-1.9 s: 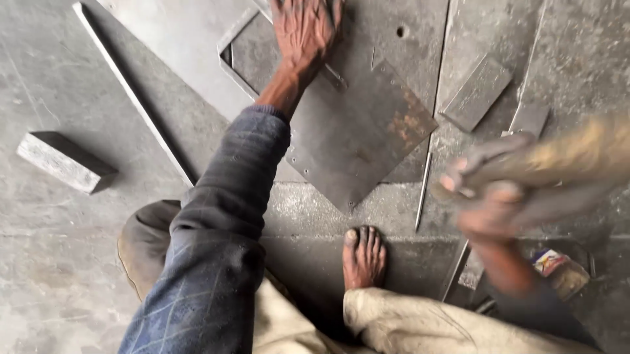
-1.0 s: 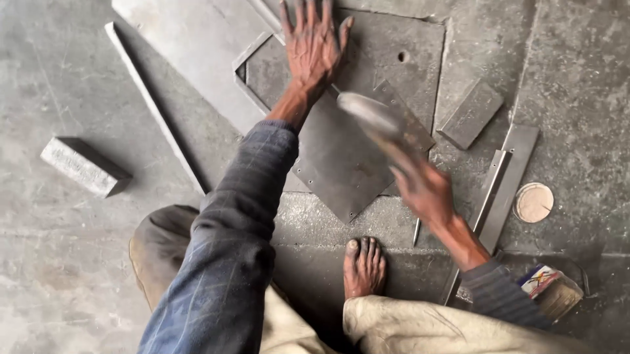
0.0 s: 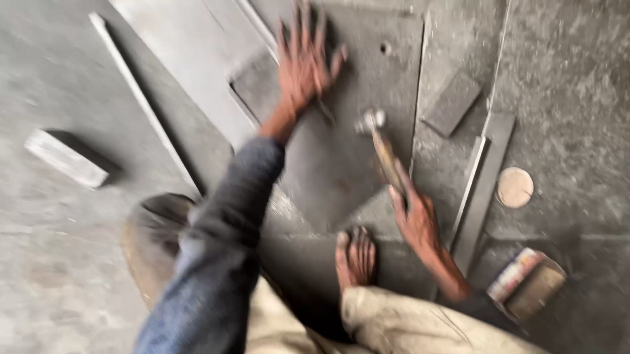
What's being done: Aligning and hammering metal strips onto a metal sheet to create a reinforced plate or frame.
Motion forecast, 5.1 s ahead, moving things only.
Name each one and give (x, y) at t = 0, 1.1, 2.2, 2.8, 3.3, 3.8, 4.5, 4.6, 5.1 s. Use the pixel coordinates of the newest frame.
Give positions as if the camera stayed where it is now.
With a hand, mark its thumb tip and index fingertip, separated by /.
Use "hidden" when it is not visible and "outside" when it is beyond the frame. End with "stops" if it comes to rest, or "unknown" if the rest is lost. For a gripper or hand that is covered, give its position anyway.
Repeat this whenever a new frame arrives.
wooden-handled hammer: (386, 159) (376, 164) (386, 158) (401, 148) (379, 185) (412, 157) (407, 213) stops
long thin metal angle strip: (146, 103) (146, 103) (146, 103) (146, 103) (146, 103) (146, 103) (146, 103) (146, 103) (131, 164)
thick rectangular steel block: (71, 158) (295, 129) (340, 134) (346, 116) (344, 125) (337, 132) (240, 113) (197, 109) (113, 129)
wide flat metal strip with holes: (480, 197) (480, 197) (480, 197) (480, 197) (480, 197) (480, 197) (480, 197) (480, 197) (499, 189)
left hand: (342, 41)/(318, 4) (294, 130)/(269, 92) (324, 117)/(299, 97) (332, 116)/(305, 95) (336, 116)/(309, 92) (334, 119)/(309, 96) (265, 111)/(214, 78) (223, 108)/(187, 74) (91, 119)/(54, 136)
right hand: (392, 194)/(401, 163) (386, 190)/(395, 163) (408, 165)/(396, 146) (421, 159)/(409, 136) (419, 180)/(411, 168) (425, 161)/(422, 143) (498, 219)/(502, 213) (466, 225)/(490, 213) (457, 224)/(479, 209)

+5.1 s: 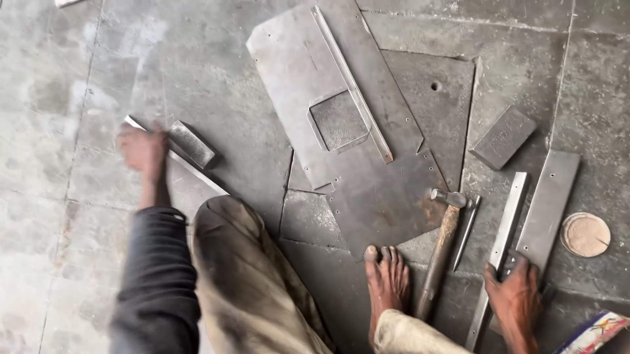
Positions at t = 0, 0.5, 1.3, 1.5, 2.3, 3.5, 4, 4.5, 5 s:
large metal sheet with square cutout: (340, 120) (340, 120) (347, 62) (348, 63) (350, 66) (328, 48) (319, 65) (320, 52) (316, 52)
long thin metal angle strip: (179, 159) (110, 99) (310, 44) (295, 62) (273, 5) (268, 38) (273, 73) (283, 91) (286, 87)
dark flat metal block: (503, 139) (503, 139) (503, 139) (503, 139) (503, 139) (503, 139) (530, 147) stops
narrow shiny metal strip: (499, 251) (498, 217) (498, 217) (498, 217) (498, 217) (498, 217) (489, 259) (482, 215) (482, 215)
wide flat metal strip with holes: (538, 231) (528, 208) (528, 208) (528, 208) (528, 208) (528, 208) (516, 237) (538, 200) (538, 200)
left hand: (158, 118)/(130, 128) (87, 33)/(80, 33) (314, 71)/(305, 60) (291, 78)/(286, 50) (271, 41)/(280, 30) (288, 83)/(300, 76) (302, 122)/(304, 94) (307, 119)/(319, 100) (313, 112)/(326, 105)
right hand: (484, 265)/(513, 252) (402, 148)/(414, 127) (379, 87)/(387, 62) (382, 91)/(391, 65) (384, 96)/(392, 74) (376, 62)/(369, 47) (496, 145)/(513, 115) (375, 122)/(379, 108) (383, 112)/(387, 106)

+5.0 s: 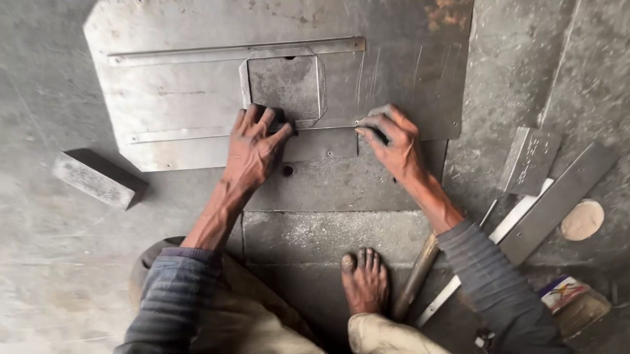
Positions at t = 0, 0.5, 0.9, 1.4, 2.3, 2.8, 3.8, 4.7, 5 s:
large metal sheet with square cutout: (279, 79) (279, 79) (279, 79) (279, 79) (279, 79) (296, 95) (295, 88) (299, 109) (298, 110)
long thin metal angle strip: (241, 132) (238, 144) (240, 144) (248, 150) (252, 149) (255, 145) (248, 158) (253, 164) (253, 162)
left hand: (275, 135)/(289, 125) (282, 154)/(303, 135) (279, 144)/(304, 132) (278, 166)/(297, 143) (304, 167)/(311, 133) (343, 183)/(340, 122) (333, 195)/(358, 147) (322, 172)/(338, 155) (324, 169)/(337, 154)
right hand: (360, 132)/(364, 125) (344, 287)/(353, 265) (339, 281)/(348, 269) (341, 279)/(349, 269) (354, 293)/(367, 275) (491, 169)/(492, 162) (396, 188)/(393, 185) (381, 177)/(370, 175) (383, 174)/(373, 174)

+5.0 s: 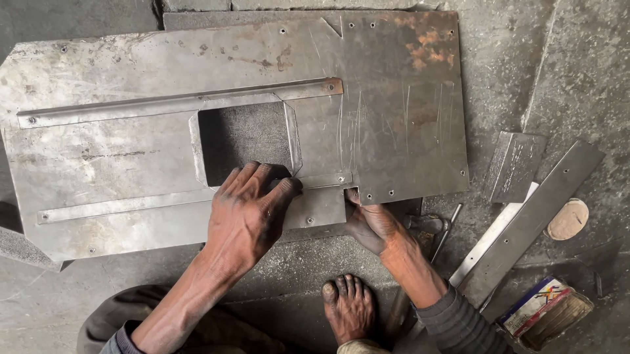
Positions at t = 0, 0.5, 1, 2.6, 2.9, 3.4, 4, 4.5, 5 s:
wooden-handled hammer: (399, 307) (399, 307) (399, 307) (420, 267) (431, 239) (328, 171) (314, 182) (300, 196) (313, 182)
large metal sheet with square cutout: (241, 134) (237, 133) (238, 131) (248, 112) (159, 148) (79, 185) stops
long thin metal angle strip: (197, 197) (193, 197) (200, 195) (194, 154) (154, 167) (63, 197) stops
left hand: (281, 199)/(295, 180) (282, 194)/(296, 181) (283, 196)/(299, 182) (220, 46)/(216, 26) (139, 33)/(71, 44) (153, 58)/(107, 46) (154, 63)/(106, 50) (124, 51)/(70, 29) (117, 48)/(62, 41)
right hand: (352, 188)/(342, 184) (350, 190)/(341, 184) (350, 192)/(352, 181) (398, 308)/(429, 289) (435, 293)/(450, 270) (371, 207)/(355, 177) (366, 223)/(353, 204) (359, 216)/(341, 198) (371, 218)/(358, 186)

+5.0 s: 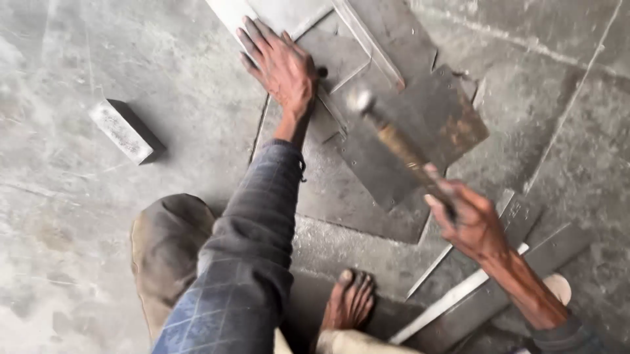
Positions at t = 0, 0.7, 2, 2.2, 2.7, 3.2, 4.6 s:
wooden-handled hammer: (402, 149) (414, 133) (491, 152) (401, 174) (420, 265) stops
large metal sheet with square cutout: (337, 51) (337, 51) (337, 51) (337, 51) (388, 49) (388, 32) (369, 127)
long thin metal angle strip: (295, 74) (295, 74) (295, 74) (309, 65) (342, 42) (394, 81) (409, 108)
left hand: (285, 29)/(254, 12) (288, 35)/(257, 16) (303, 36)/(273, 17) (294, 38)/(263, 22) (324, 58)/(327, 30) (365, 43)/(361, 31) (364, 84)/(383, 84)
right hand: (427, 198)/(427, 169) (441, 180)/(446, 164) (436, 220)/(435, 215) (420, 221)/(426, 198) (431, 277)/(440, 273) (515, 309)/(518, 308) outside

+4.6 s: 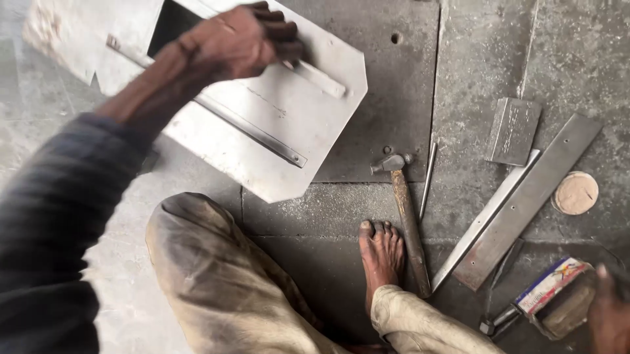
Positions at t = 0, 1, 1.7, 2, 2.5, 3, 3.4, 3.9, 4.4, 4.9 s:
large metal sheet with square cutout: (202, 64) (207, 66) (216, 83) (219, 87) (219, 83) (218, 76) (212, 84) (279, 14) outside outside
long thin metal angle strip: (256, 44) (247, 71) (251, 80) (253, 84) (253, 82) (252, 78) (245, 84) outside (312, 4) outside
left hand: (280, 54)/(300, 49) (304, 100)/(307, 86) (301, 106)/(311, 97) (304, 110)/(312, 100) (304, 109)/(314, 100) (302, 113)/(317, 102) (296, 108)/(312, 94) (260, 163)/(260, 151) (318, 107)/(319, 96) (316, 104)/(319, 93)
right hand: (594, 272)/(597, 273) (387, 127)/(364, 127) (378, 152)/(368, 153) (381, 151)/(370, 151) (385, 143)/(368, 148) (367, 139)/(360, 138) (365, 132)/(364, 134) (429, 69)/(418, 66) (331, 107)/(331, 99) (391, 176)/(403, 171)

